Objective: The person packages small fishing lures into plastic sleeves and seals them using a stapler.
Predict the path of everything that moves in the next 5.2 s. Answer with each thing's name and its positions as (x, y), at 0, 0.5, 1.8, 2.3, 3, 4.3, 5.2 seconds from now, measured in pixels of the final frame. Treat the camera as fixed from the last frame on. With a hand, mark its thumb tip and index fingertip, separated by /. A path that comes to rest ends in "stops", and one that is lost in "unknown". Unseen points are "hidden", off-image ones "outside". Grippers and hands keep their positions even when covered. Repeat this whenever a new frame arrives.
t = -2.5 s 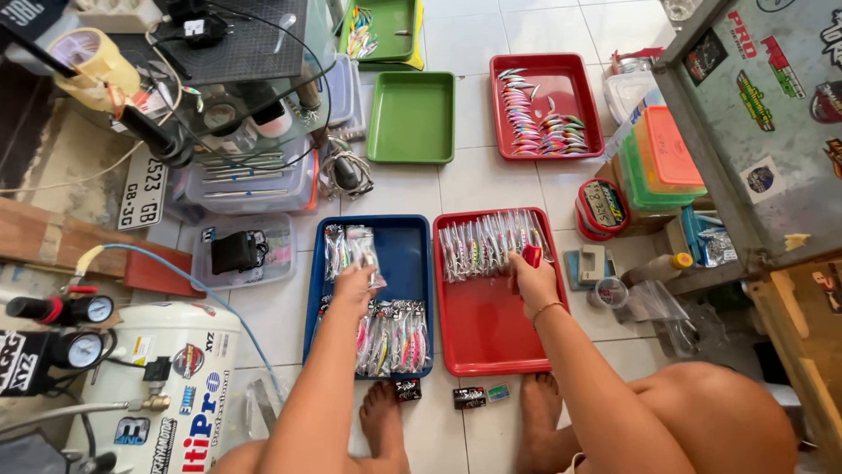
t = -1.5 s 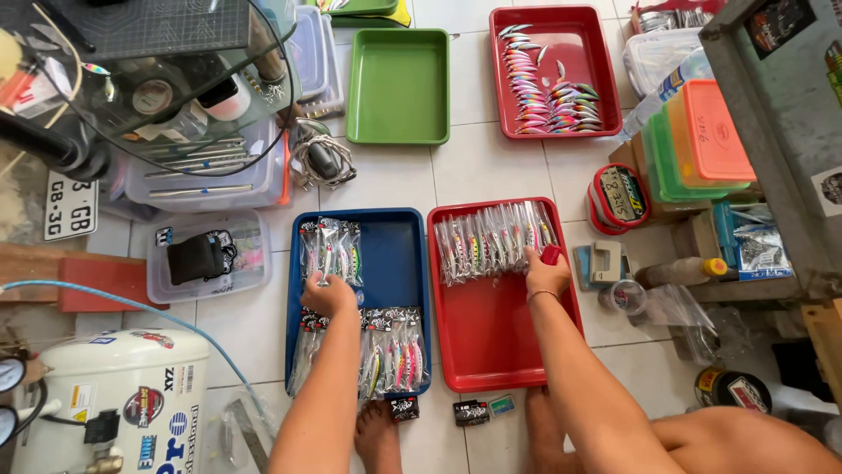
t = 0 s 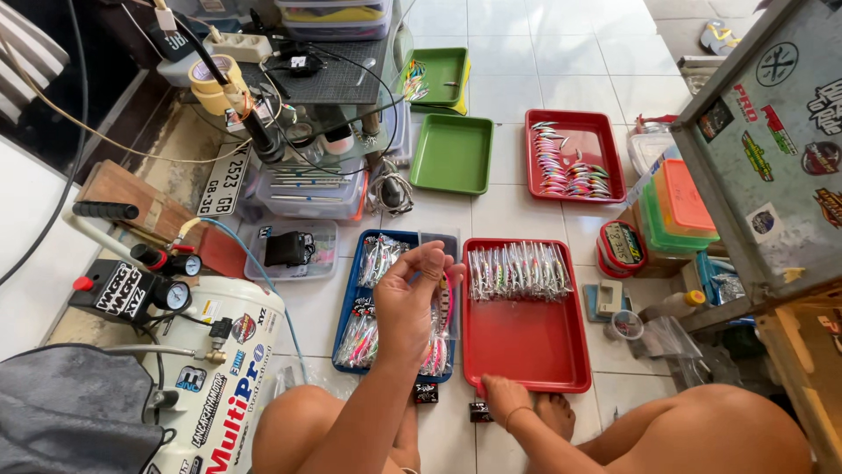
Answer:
red stapler: (479, 386) (566, 252) (559, 285) (564, 277) (564, 280) (558, 280) (563, 245)
clear sleeve with pink striped lure: (442, 283) (481, 318) (508, 333) (499, 326) (498, 327) (495, 329) (496, 319)
black header card: hidden (521, 253) (515, 284) (507, 275) stops
left hand: (438, 253)/(441, 247) (495, 281)/(490, 273) (518, 299)/(518, 293) (499, 289)/(506, 285) (499, 290)/(506, 287) (489, 287)/(495, 285) (491, 286)/(494, 283)
right hand: (492, 390)/(484, 387) (524, 255)/(526, 241) (521, 284)/(518, 273) (524, 277)/(523, 276) (525, 278)/(523, 274) (518, 280)/(521, 281) (569, 253)/(543, 227)

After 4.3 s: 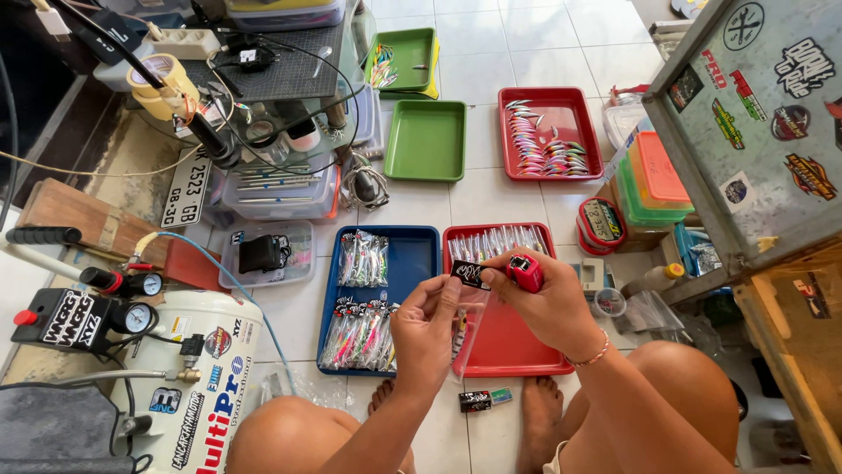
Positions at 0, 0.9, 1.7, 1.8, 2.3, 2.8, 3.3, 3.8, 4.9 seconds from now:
red stapler: (525, 273) (527, 236) (512, 256) (512, 256) (513, 255) (544, 263) (515, 277) (546, 252) (465, 386)
clear sleeve with pink striped lure: (464, 328) (463, 318) (467, 311) (467, 311) (467, 310) (462, 321) (451, 341) (477, 268) (353, 262)
black header card: (471, 274) (472, 273) (477, 277) (477, 277) (479, 276) (473, 271) (464, 287) (491, 226) (351, 242)
left hand: (455, 286)/(463, 281) (455, 285)/(460, 281) (470, 296)/(469, 282) (470, 296)/(469, 280) (472, 294)/(471, 283) (457, 282)/(462, 284) (453, 275)/(458, 275) (479, 281)/(479, 279) (356, 287)/(353, 281)
right hand: (485, 275)/(489, 276) (533, 245)/(506, 218) (502, 273)/(493, 251) (503, 274)/(494, 251) (504, 271)/(494, 250) (511, 249)/(513, 255) (473, 285)/(473, 280) (529, 222)/(523, 218) (454, 397)/(475, 391)

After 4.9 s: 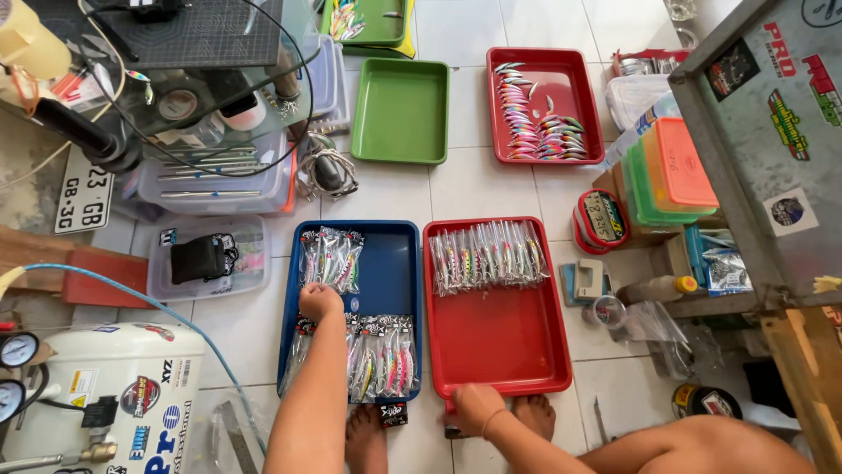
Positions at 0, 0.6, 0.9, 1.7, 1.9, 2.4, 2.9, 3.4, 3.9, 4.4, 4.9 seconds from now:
red stapler: (450, 406) (515, 262) (511, 264) (479, 327) (516, 416) (448, 415) (447, 421) (602, 354) (581, 392) (576, 404) (593, 386)
clear sleeve with orange-headed lure: hidden hidden hidden (452, 258) (428, 290) outside (454, 461) (480, 458) (502, 468) outside (490, 460)
black header card: hidden hidden hidden hidden hidden hidden hidden (529, 352) (525, 395) (525, 405) (499, 387)
left hand: (322, 290)/(318, 283) (388, 310)/(381, 305) (405, 309)/(401, 307) (471, 246)/(447, 232) (423, 281)/(440, 263) (474, 438)/(496, 406) (438, 410)/(450, 376) (485, 412)/(485, 380) (513, 422)/(518, 408) (520, 423)/(522, 421) (486, 405)/(502, 409)
right hand: (438, 419)/(461, 410) (501, 266)/(517, 258) (501, 265)/(512, 265) (463, 311)/(471, 308) (492, 393)/(490, 383) (476, 421)/(462, 418) (468, 414)/(457, 407) (541, 358)/(541, 339) (528, 397)/(527, 380) (523, 410)/(526, 399) (535, 388)/(524, 378)

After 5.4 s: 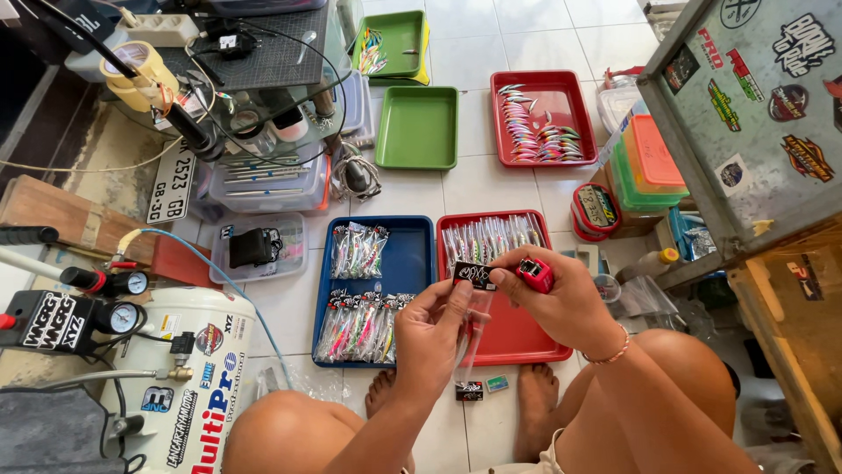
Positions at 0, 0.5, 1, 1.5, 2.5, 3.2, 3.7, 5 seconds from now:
red stapler: (534, 274) (531, 276) (527, 279) (527, 275) (526, 277) (542, 259) (530, 247) (512, 251)
clear sleeve with orange-headed lure: (470, 329) (469, 329) (472, 330) (471, 329) (470, 329) (464, 323) (463, 319) (468, 312)
left hand: (466, 287)/(478, 288) (464, 284)/(477, 291) (465, 287)/(478, 290) (465, 288)/(477, 291) (464, 285)/(463, 287) (458, 288)/(459, 286) (454, 286)/(456, 283) (465, 288)/(465, 281)
right hand: (494, 276)/(496, 278) (491, 279)/(495, 280) (484, 282)/(495, 282) (487, 277)/(486, 272) (489, 278)/(489, 274) (560, 230)/(522, 235) (542, 235)/(503, 226) (503, 270)/(491, 244)

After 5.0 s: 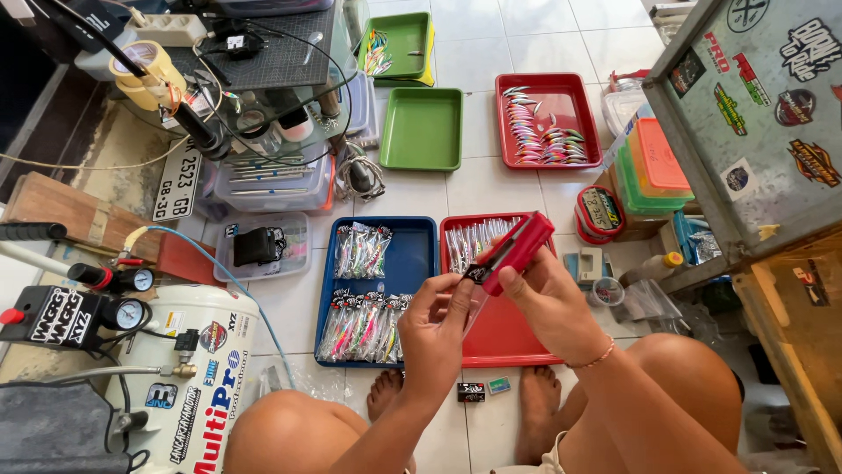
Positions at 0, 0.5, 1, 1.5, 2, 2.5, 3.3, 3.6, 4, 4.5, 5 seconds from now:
red stapler: (516, 253) (521, 269) (536, 255) (510, 262) (468, 347) (509, 260) (512, 252) (547, 300) (464, 389) (461, 389) (464, 363)
clear sleeve with orange-headed lure: (471, 313) (469, 327) (467, 293) (396, 264) (350, 252) (351, 249) hidden hidden hidden hidden hidden
black header card: (476, 274) (478, 290) (479, 258) (396, 238) (345, 232) (347, 230) hidden hidden hidden hidden hidden
clear sleeve with multicolored lure: hidden hidden hidden hidden hidden hidden (479, 198) (490, 274) (460, 333) (425, 310) (432, 312)
left hand: (468, 289)/(468, 282) (471, 281)/(477, 274) (484, 278)/(456, 253) (402, 269)/(392, 264) (362, 263)/(353, 255) (376, 268)/(357, 262) (486, 196)/(484, 189) (492, 232)/(492, 213) (458, 287)/(467, 283) (418, 274)/(427, 268) (429, 272)/(432, 268)
right hand: (506, 271)/(494, 245) (482, 284)/(483, 278) (496, 257)/(502, 257) (493, 263)/(495, 272) (471, 355)/(469, 356) (494, 263)/(510, 260) (479, 240)/(512, 218) (523, 282)/(515, 281) (478, 385)/(473, 389) (480, 383)/(474, 386) (476, 365)/(473, 367)

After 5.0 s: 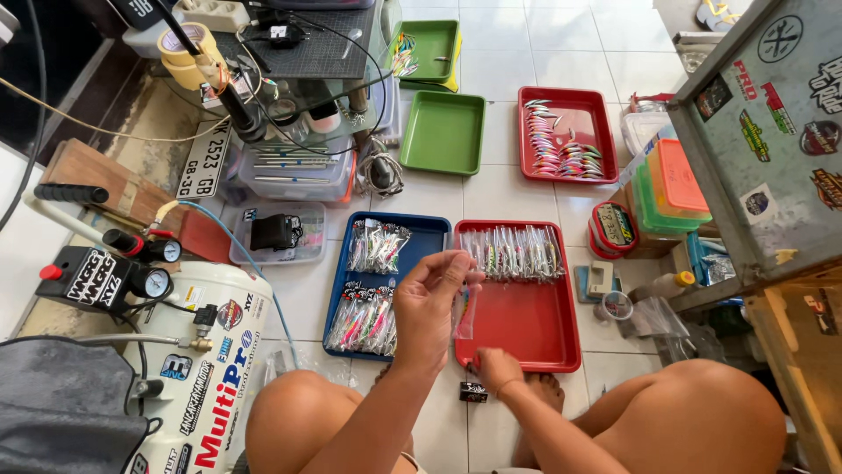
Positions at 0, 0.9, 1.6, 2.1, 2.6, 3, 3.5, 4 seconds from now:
red stapler: (471, 363) (564, 272) (558, 273) (555, 273) (556, 272) (551, 277) (548, 260) (555, 231)
clear sleeve with multicolored lure: (463, 300) (500, 322) (496, 318) (489, 320) (491, 322) (483, 317) (487, 311) (489, 302)
black header card: hidden (519, 273) (505, 274) (498, 271) stops
left hand: (464, 260)/(466, 257) (511, 293)/(513, 288) (495, 284)/(503, 283) (487, 281)/(493, 279) (489, 279)/(491, 277) (479, 279)/(479, 273) (485, 278)/(490, 274) (483, 278)/(487, 273)
right hand: (484, 366)/(480, 368) (523, 269)/(522, 260) (515, 268)/(509, 256) (511, 276)/(518, 276) (514, 274)/(517, 275) (555, 241)/(542, 248) (545, 239)/(531, 245) (571, 232)/(543, 204)

